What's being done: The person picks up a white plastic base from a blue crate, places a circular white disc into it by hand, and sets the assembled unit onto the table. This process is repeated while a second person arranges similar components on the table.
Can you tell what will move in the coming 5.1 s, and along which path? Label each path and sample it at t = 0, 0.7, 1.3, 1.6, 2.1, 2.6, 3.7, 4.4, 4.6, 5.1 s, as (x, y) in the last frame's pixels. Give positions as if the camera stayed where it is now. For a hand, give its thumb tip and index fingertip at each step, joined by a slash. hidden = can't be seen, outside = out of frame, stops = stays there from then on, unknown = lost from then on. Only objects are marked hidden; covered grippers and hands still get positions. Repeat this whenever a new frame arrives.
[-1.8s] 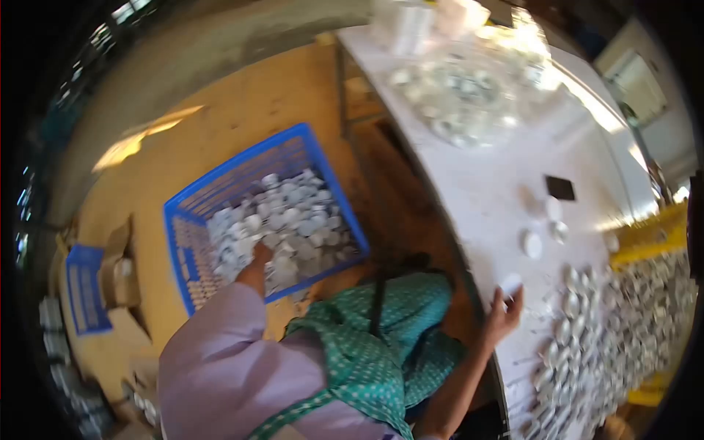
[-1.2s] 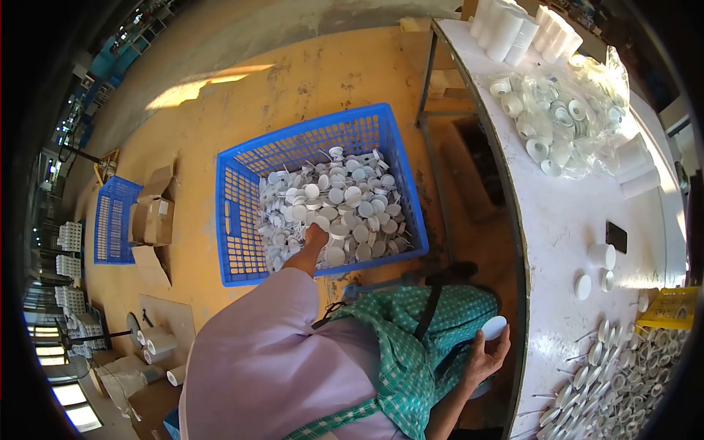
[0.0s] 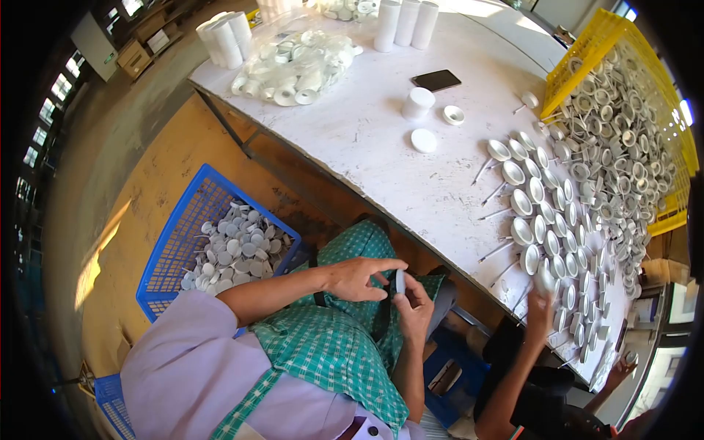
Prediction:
white circular disc: (400, 282) (404, 279) (448, 286) (455, 291) (455, 272) (441, 274) (431, 266) (422, 266) (420, 263) (351, 239)
white plastic base with wire: hidden (466, 202) (466, 202) (470, 204) (446, 257) (436, 271) (432, 270) (423, 268) (419, 265) (344, 238)
left hand: (387, 287)/(402, 272) (397, 276)/(397, 285) (448, 237)/(436, 214) (469, 225)/(457, 187) (439, 282)/(450, 234) (435, 288)/(448, 252) (432, 274)/(438, 250) (421, 269)/(430, 247) (419, 267)/(430, 246) (355, 233)/(360, 217)
right hand: (392, 295)/(404, 275) (405, 295)/(425, 277) (431, 296)/(463, 279) (438, 300)/(468, 285) (439, 286)/(475, 265) (424, 289)/(457, 268) (438, 276)/(437, 267) (430, 271)/(431, 270) (427, 269)/(429, 268) (363, 245)/(368, 243)

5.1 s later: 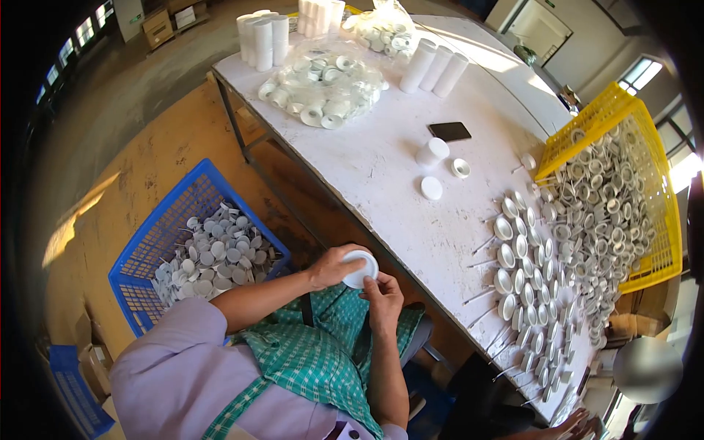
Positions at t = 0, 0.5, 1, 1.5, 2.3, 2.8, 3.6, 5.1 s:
white circular disc: (357, 269) (214, 265) hidden hidden hidden hidden hidden hidden
white plastic base with wire: (359, 269) (213, 264) hidden hidden hidden hidden hidden hidden
white circular disc: hidden (430, 186) (431, 187) (427, 208) (388, 286) (395, 287) (393, 292) (445, 318)
left hand: (363, 265)/(368, 251) (214, 270)/(212, 259) (210, 286)/(205, 279) (319, 234)/(327, 233) (397, 287)/(398, 278) (393, 276)/(396, 283) (385, 289)/(382, 295) (444, 266)/(435, 236)
right hand: (369, 277)/(372, 275) (437, 192)/(440, 199) (437, 191)/(441, 195) (439, 215)/(438, 222) (403, 297)/(404, 299) (410, 295)/(407, 297) (410, 297)/(404, 297) (452, 327)/(447, 330)

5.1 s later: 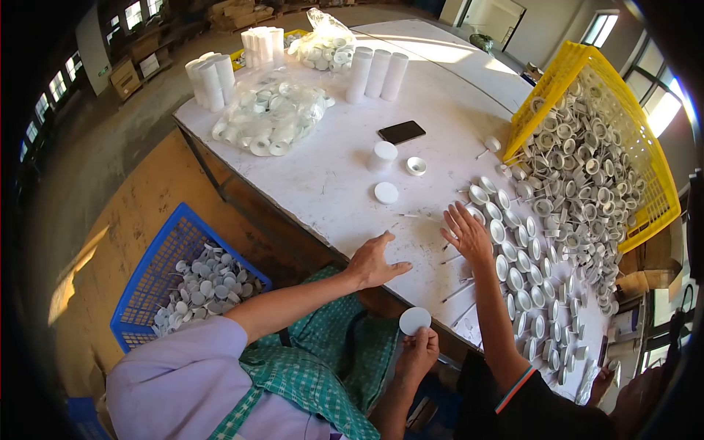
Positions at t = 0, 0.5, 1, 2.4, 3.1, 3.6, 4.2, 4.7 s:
white circular disc: (415, 321) (426, 337) hidden (410, 308) (404, 308) (401, 309) (376, 300) (239, 275)
white plastic base with wire: hidden (456, 216) (455, 218) (404, 308) (404, 308) (400, 309) (376, 300) (239, 274)
left hand: (404, 267)/(390, 239) (443, 233)/(435, 204) (454, 235)/(452, 206) (394, 328)/(407, 290) (402, 310)/(407, 289) (400, 309)/(406, 289) (381, 305)/(382, 288) (238, 269)/(238, 271)
right hand: (425, 328)/(420, 333) (436, 344)/(432, 347) unknown

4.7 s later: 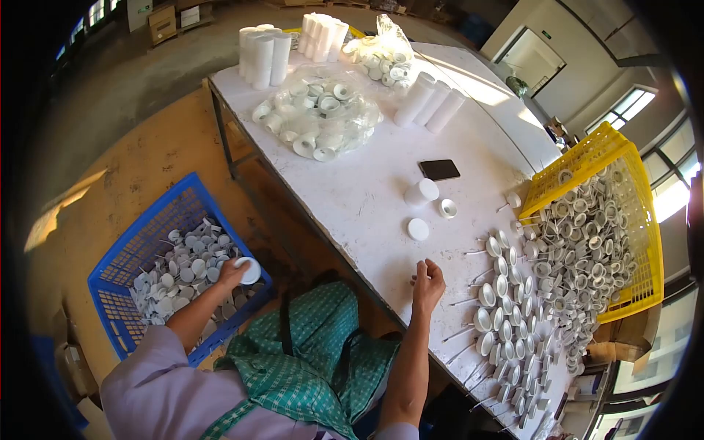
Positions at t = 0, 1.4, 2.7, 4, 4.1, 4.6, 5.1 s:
white circular disc: (418, 229) (419, 265) (386, 359) (380, 361) (379, 360) stops
left hand: (248, 265)/(246, 267) (258, 282)/(258, 279) (379, 355)/(381, 355) (376, 353)/(374, 350) (373, 354)/(374, 350) (371, 353)/(371, 351) (368, 348)/(371, 346)
right hand: (421, 263)/(425, 261) (424, 278)/(423, 278) (396, 357)/(393, 355) (389, 362)/(386, 358) stops

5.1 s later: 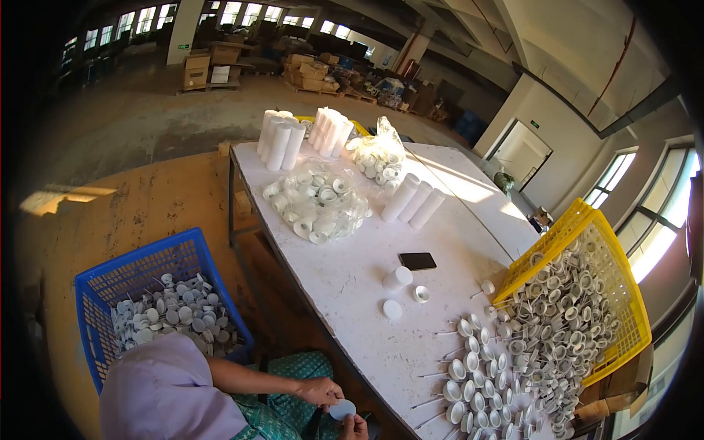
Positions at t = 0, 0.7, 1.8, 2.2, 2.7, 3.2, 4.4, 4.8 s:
white circular disc: (342, 410) (348, 413) (350, 425) (340, 422) (340, 422) (351, 427) (395, 417) (391, 412)
white plastic base with wire: hidden hidden hidden hidden (460, 430) (460, 430) (387, 405) (385, 407)
left hand: (338, 403)/(341, 403) (341, 401)/(344, 402) (344, 416)/(345, 412) (338, 421)/(338, 416) (336, 421)/(334, 424) (359, 402)/(358, 400) (387, 419)/(407, 388) (376, 418)/(401, 391)
right hand: (354, 416)/(351, 414) (355, 420)/(353, 420) (354, 432)/(351, 431) (349, 429)/(347, 427) (347, 428)/(345, 426) (358, 433)/(355, 433) (402, 424)/(400, 422) (397, 420)/(397, 415)

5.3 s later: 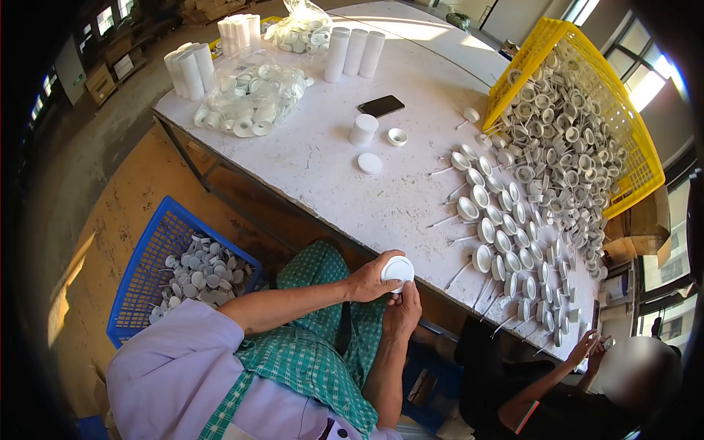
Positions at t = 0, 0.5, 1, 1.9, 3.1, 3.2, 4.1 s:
white circular disc: (398, 272) (396, 271) (396, 270) (390, 270) (341, 259) (329, 255) hidden
white plastic base with wire: (397, 274) (395, 271) (395, 271) (389, 269) (344, 259) (332, 255) hidden
left hand: (400, 283)/(402, 254) (398, 278)/(402, 253) (398, 276)/(401, 252) (391, 272)/(396, 250) (345, 250)/(353, 245) (331, 246)/(337, 242) (189, 306)/(184, 309)
right hand: (411, 283)/(406, 276) (409, 280)/(403, 276) (408, 279)/(402, 276) (402, 275)/(398, 276) (362, 264)/(359, 264) (359, 263)/(355, 261) (376, 165)/(383, 171)

